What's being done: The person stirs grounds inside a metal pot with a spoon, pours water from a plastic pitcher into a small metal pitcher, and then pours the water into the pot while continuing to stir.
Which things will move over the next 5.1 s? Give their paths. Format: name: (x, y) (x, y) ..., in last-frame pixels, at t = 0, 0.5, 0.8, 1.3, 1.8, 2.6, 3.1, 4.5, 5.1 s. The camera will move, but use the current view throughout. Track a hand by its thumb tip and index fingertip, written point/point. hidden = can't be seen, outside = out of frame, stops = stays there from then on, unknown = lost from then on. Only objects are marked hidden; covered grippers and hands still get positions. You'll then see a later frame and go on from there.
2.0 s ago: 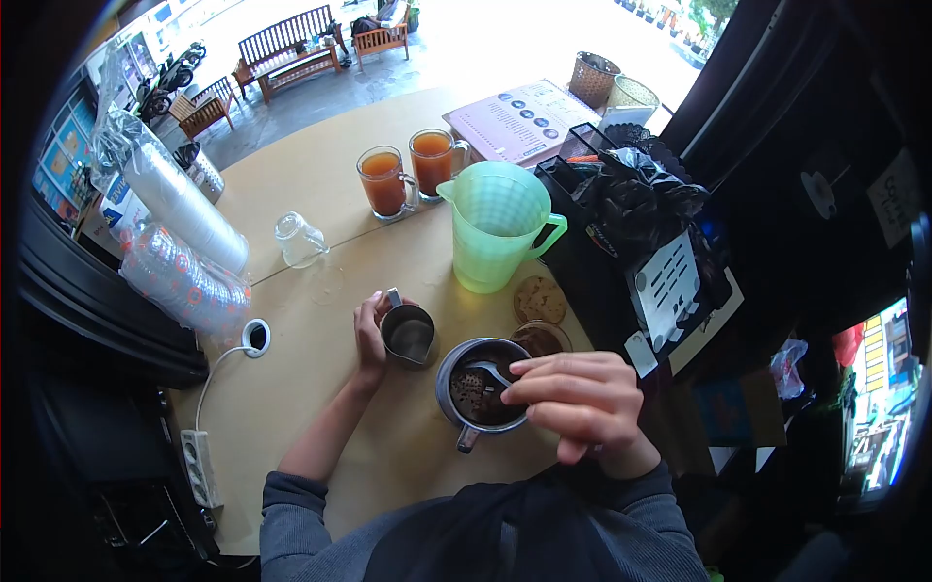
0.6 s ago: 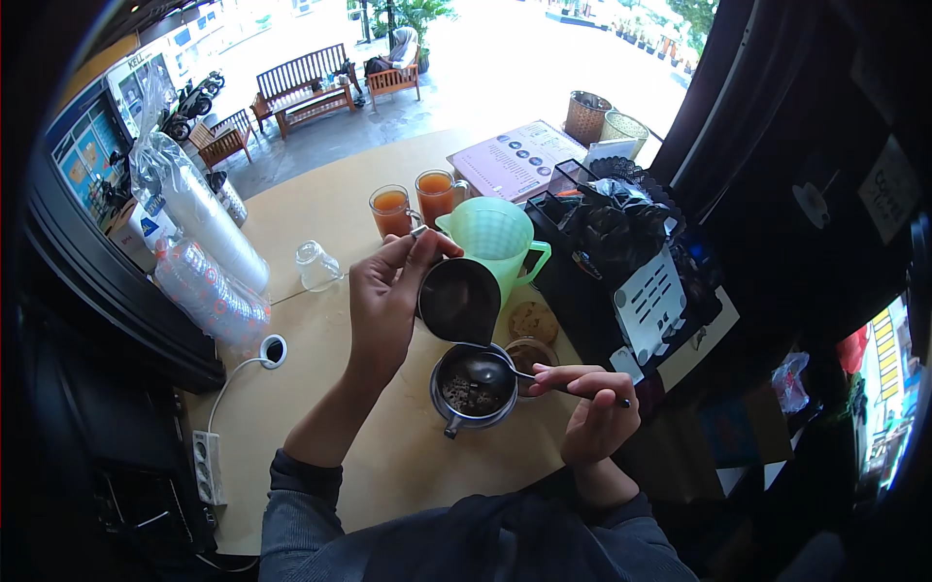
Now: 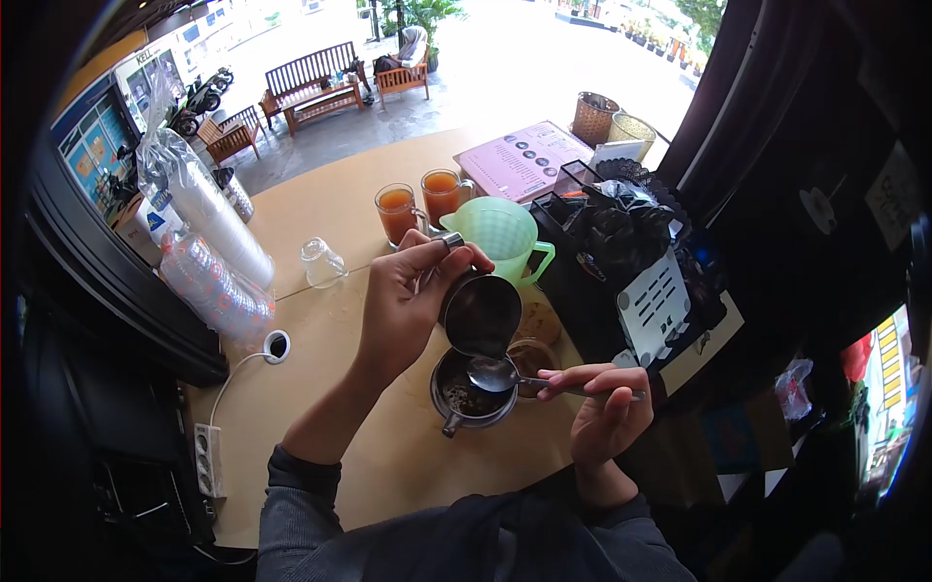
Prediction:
small metal pitcher: (479, 310) (468, 310) (462, 307) (450, 296) (425, 300) (406, 335) stops
metal spoon: (521, 387) (512, 394) (507, 393) (512, 379) (513, 394) (499, 377) (508, 398) (484, 412) (501, 400)
left hand: (462, 249)/(480, 259) (457, 253)/(476, 258) (462, 255)/(478, 258) (442, 244)/(460, 250) (401, 242)/(429, 253) (392, 294)/(407, 307) (382, 302)/(380, 317) (456, 422)/(475, 337) (455, 420)/(474, 337)

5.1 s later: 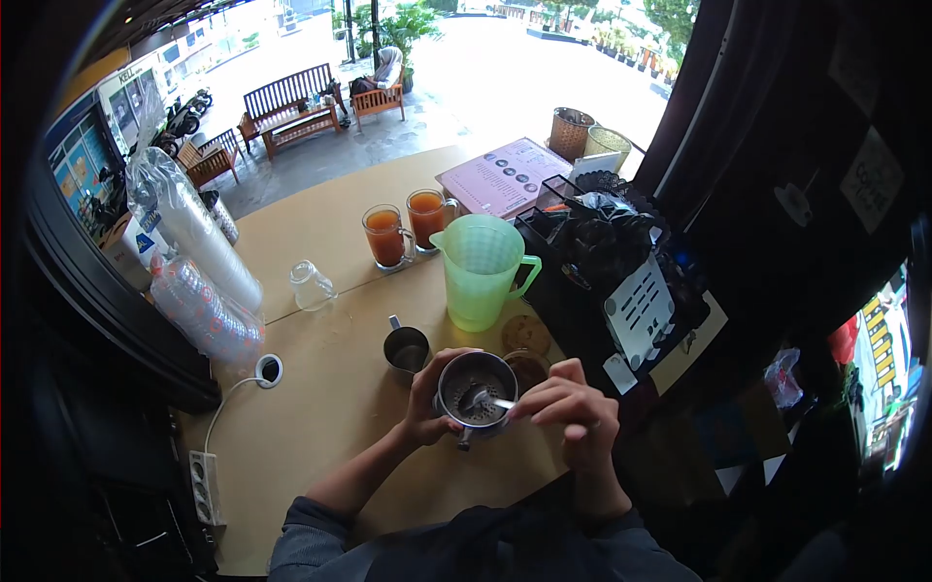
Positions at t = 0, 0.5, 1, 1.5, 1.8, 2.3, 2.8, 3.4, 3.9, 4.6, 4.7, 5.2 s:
metal spoon: (507, 404) (505, 407) (498, 407) (535, 397) (593, 381) (556, 369) (546, 364) (548, 359) (600, 385) (496, 408) (503, 406) (508, 387)
right hand: (548, 453)/(527, 420) (541, 457)/(530, 419) (496, 462)/(511, 421) (603, 468)/(568, 422) (664, 421)/(625, 394) (568, 356)/(566, 362) (555, 343)/(555, 351) (558, 344)/(556, 351) (682, 394)/(644, 388) (543, 450)/(532, 423) (557, 430)/(533, 413) (576, 400)/(536, 393)

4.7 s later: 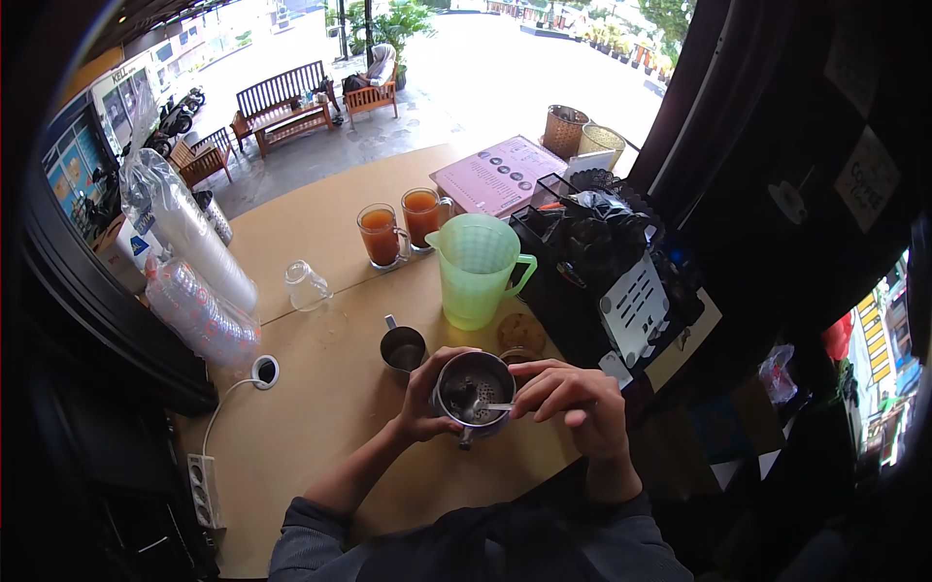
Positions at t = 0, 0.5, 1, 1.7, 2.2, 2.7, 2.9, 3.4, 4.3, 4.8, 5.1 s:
small metal pitcher: (403, 349) (403, 349) (403, 349) (404, 352) (405, 348) (415, 312) (435, 317) (444, 329) (450, 325) stops
metal spoon: (502, 406) (507, 387) (504, 384) (508, 377) (517, 375) (513, 377) (515, 378) (514, 380) (504, 394) stops
left hand: (465, 430)/(469, 348) (464, 432)/(469, 350) (462, 431)/(466, 346) (383, 323)/(405, 321) (384, 311)/(396, 318) (389, 251)/(411, 260) (411, 250)/(436, 261) (430, 257)/(449, 281) (442, 252)/(450, 287) (446, 250)/(456, 286) (448, 252)/(460, 280)
right hand: (556, 430)/(532, 413) (575, 400)/(535, 393) (570, 389)/(532, 389) (588, 383)/(547, 381) (609, 377)/(562, 376) (602, 374)/(558, 377) (603, 374)/(558, 377) (601, 377)/(554, 382) (585, 391)/(543, 394) (588, 390)/(545, 396) (579, 396)/(542, 396)

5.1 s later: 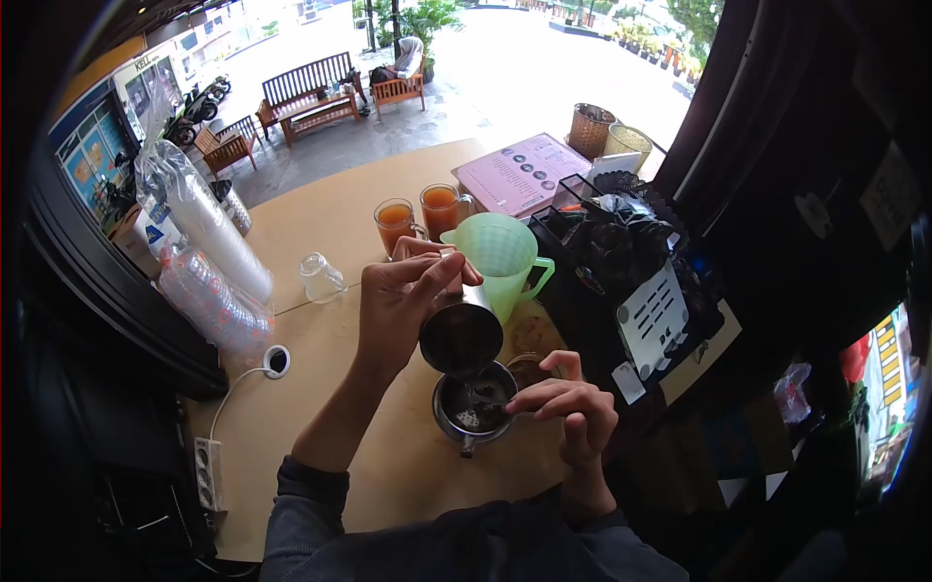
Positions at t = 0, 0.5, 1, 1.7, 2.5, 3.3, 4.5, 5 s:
left hand: (455, 257)/(468, 285) (449, 258)/(468, 273) (458, 259)/(469, 282) (476, 268)/(488, 281) (453, 256)/(476, 271) (472, 273)/(489, 289) (458, 264)/(474, 282) (426, 253)/(454, 276)
right hand: (582, 415)/(545, 410) (577, 415)/(544, 412) (532, 454)/(538, 424) (510, 475)/(534, 447) (505, 485)/(520, 443) (569, 461)/(534, 419) (583, 451)/(538, 420) (596, 416)/(537, 409)

